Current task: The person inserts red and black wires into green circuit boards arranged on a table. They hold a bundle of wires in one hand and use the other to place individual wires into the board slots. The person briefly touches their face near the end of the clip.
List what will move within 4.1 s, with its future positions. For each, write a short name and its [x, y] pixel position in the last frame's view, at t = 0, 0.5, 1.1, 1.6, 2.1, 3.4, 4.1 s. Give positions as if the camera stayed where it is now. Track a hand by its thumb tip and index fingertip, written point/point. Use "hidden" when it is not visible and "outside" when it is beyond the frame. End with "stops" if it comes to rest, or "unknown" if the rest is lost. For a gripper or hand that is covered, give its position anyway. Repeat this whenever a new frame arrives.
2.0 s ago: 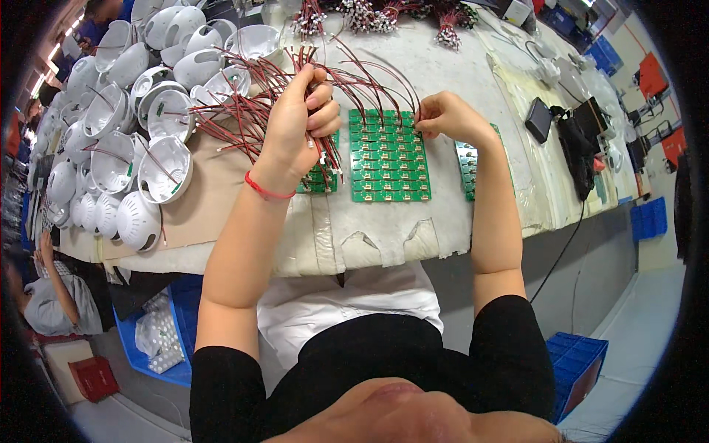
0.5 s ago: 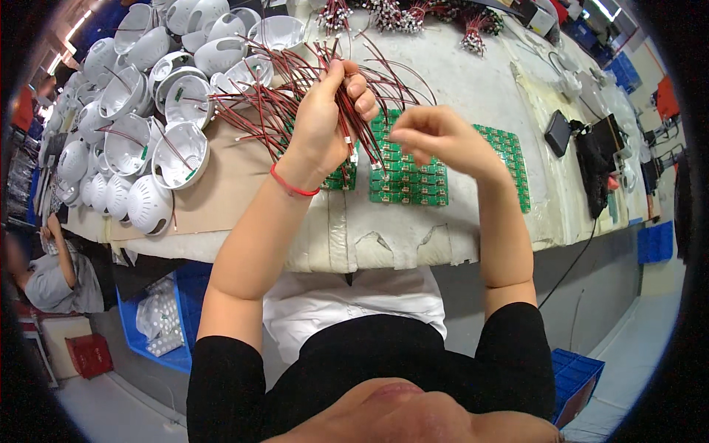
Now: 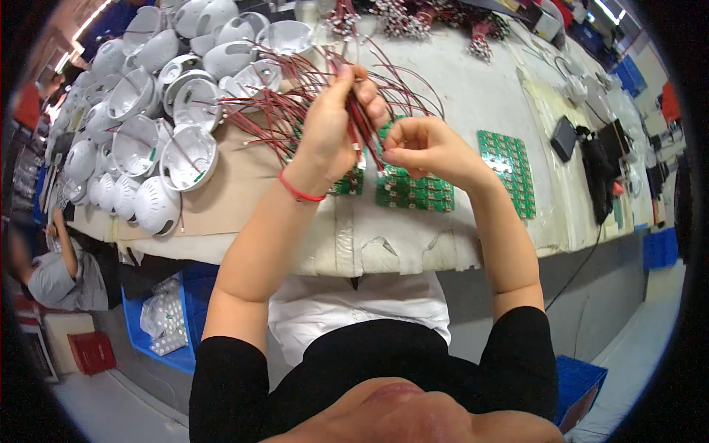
bundle of red and black wires: [352, 109] [351, 113] [326, 101] [331, 104] hidden [353, 115] [344, 107]
red and black wire: [363, 124] [422, 56] [426, 83] [390, 97] [384, 96] hidden hidden
red and black wire: hidden hidden hidden hidden hidden [357, 123] [487, 63]
left hand: [346, 65]/[366, 73] [354, 65]/[378, 72] [330, 55]/[353, 56] [336, 56]/[356, 58] unknown
right hand: [385, 156]/[393, 156] [463, 98]/[464, 103] [406, 128]/[409, 129] [400, 138]/[403, 136] [401, 139]/[404, 131] [361, 161]/[368, 154] [478, 92]/[466, 92]

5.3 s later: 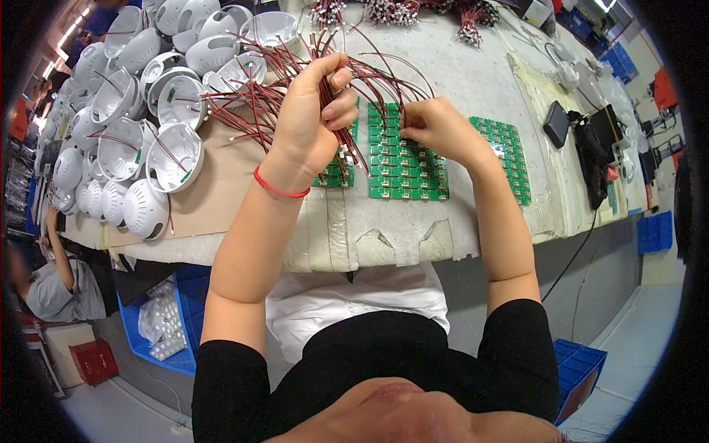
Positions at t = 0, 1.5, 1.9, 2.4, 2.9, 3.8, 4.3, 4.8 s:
bundle of red and black wires: [327, 97] [323, 96] [319, 96] [312, 92] [321, 67] [331, 84] [335, 80] [336, 71]
red and black wire: hidden [480, 48] [406, 88] [406, 85] [407, 87] [409, 90] hidden hidden
red and black wire: hidden hidden hidden hidden hidden hidden [358, 121] [370, 104]
left hand: [334, 58]/[346, 64] [324, 50]/[341, 57] [320, 56]/[330, 51] [312, 50]/[310, 43] [349, 58]/[349, 44] [331, 48]/[353, 41] [336, 52]/[358, 48] [349, 54]/[369, 63]
right hand: [406, 132]/[408, 125] [458, 93]/[460, 99] [427, 133]/[428, 128] [430, 132]/[429, 125] [432, 132]/[431, 129] [430, 132]/[430, 127] [387, 152]/[392, 147] [416, 139]/[413, 137]

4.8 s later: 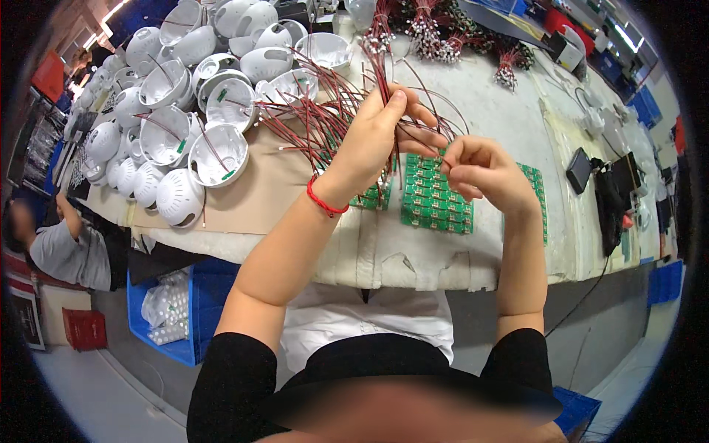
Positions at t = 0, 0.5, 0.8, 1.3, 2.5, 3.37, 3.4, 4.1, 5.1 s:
bundle of red and black wires: [385, 102] [386, 95] [388, 106] [364, 112] [371, 115] [394, 124] [393, 124] [396, 120] [372, 120]
red and black wire: [412, 136] [425, 131] [488, 100] [434, 125] [453, 129] hidden hidden hidden hidden
red and black wire: hidden hidden hidden hidden hidden [400, 137] [398, 137] [494, 112] [426, 123]
left hand: [399, 88]/[415, 99] [401, 83]/[416, 100] [409, 91]/[419, 106] [367, 74]/[386, 82] [375, 77]/[393, 85] [395, 91]/[414, 102] [395, 92]/[415, 103] [385, 80]/[412, 107] [375, 77]/[390, 88]
right hand: [449, 173]/[447, 171] [470, 155]/[464, 161] [483, 133]/[480, 136] [453, 161]/[455, 159] [472, 175]/[474, 171] [411, 175]/[419, 172] [408, 176]/[417, 173] [506, 144]/[506, 145] [423, 167]/[426, 165]

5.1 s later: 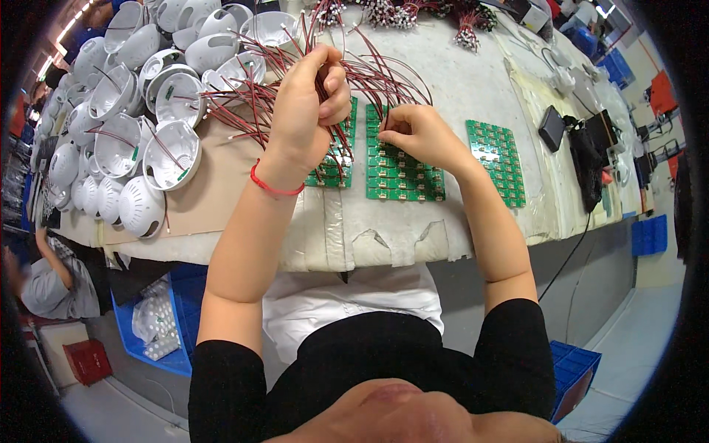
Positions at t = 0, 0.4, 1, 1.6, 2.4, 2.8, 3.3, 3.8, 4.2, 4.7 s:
bundle of red and black wires: [322, 93] [321, 91] [331, 95] [335, 95] [326, 89] [333, 92] [340, 87] [338, 86] [335, 88] [334, 94]
red and black wire: hidden hidden hidden [356, 117] [451, 87] [420, 76] [408, 70] [416, 70] [408, 72] [396, 94]
left hand: [322, 47]/[339, 57] [321, 48]/[338, 57] [322, 49]/[345, 58] [323, 54]/[346, 61] [314, 43]/[346, 58] [328, 48]/[356, 62] stops
right hand: [385, 137]/[389, 135] [386, 142]/[392, 136] [383, 139]/[389, 138] [389, 132]/[395, 139] [414, 127]/[414, 125] [406, 142]/[407, 138] stops

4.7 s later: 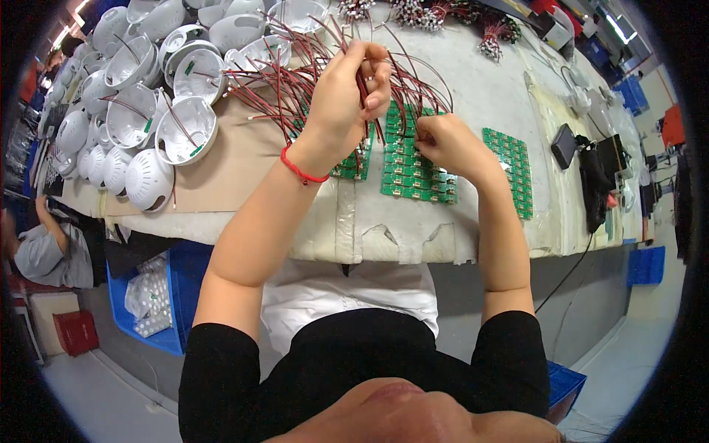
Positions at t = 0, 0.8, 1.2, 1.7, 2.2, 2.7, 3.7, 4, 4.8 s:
bundle of red and black wires: [361, 86] [368, 89] [372, 69] [372, 73] [352, 59] [348, 57] [352, 59] [354, 64] [390, 75]
red and black wire: hidden [390, 89] [444, 58] [417, 95] [403, 116] [391, 150] [390, 156] [391, 152] [434, 85]
left hand: [360, 42]/[387, 56] [359, 47]/[388, 61] [385, 62]/[407, 79] [387, 62]/[407, 81] [369, 46]/[392, 57] [363, 40]/[388, 56] [368, 44]/[394, 58] [366, 42]/[391, 57] [399, 65]/[424, 85]
right hand: [423, 144]/[427, 139] [421, 131]/[428, 132] [471, 116]/[472, 121] [444, 141]/[444, 139] [439, 146]/[440, 141] [441, 150]/[444, 147] [439, 147]/[439, 143] [439, 148]/[441, 143] [439, 94]/[449, 99]

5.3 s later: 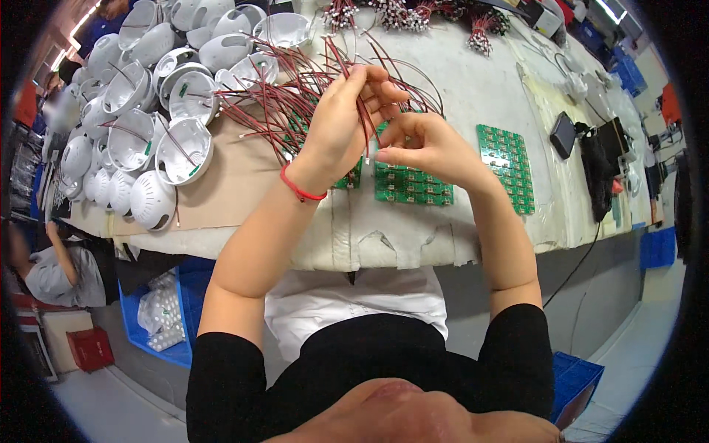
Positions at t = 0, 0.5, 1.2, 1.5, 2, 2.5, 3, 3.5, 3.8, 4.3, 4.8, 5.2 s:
bundle of red and black wires: [359, 102] [377, 110] [368, 105] [368, 104] [367, 104] [375, 112] [379, 105] [389, 98] [386, 89] [401, 92] [403, 84] [406, 96]
red and black wire: [366, 124] [511, 75] [432, 95] [429, 96] [420, 99] hidden hidden hidden hidden hidden hidden hidden
red and black wire: hidden hidden hidden hidden hidden [379, 128] [386, 123] [395, 123] [394, 120] [412, 115] [416, 112] [412, 120]
left hand: [356, 66]/[382, 76] [382, 74]/[414, 87] [369, 67]/[395, 79] [369, 68]/[395, 78] [365, 67]/[393, 78] [379, 77]/[404, 90] [385, 81]/[412, 92] [398, 98]/[406, 102] [398, 94]/[404, 107] [407, 90]/[410, 104] [412, 87]/[420, 107] [406, 91]/[412, 104]
right hand: [381, 157]/[386, 150] [463, 126]/[463, 124] [450, 151]/[448, 146] [450, 151]/[450, 145] [448, 153]/[449, 149] [417, 149]/[427, 150] [392, 149]/[399, 149] [400, 155]/[399, 151] [402, 156]/[400, 147] [407, 144]/[395, 136] [407, 142]/[401, 138] [406, 145]/[399, 139]

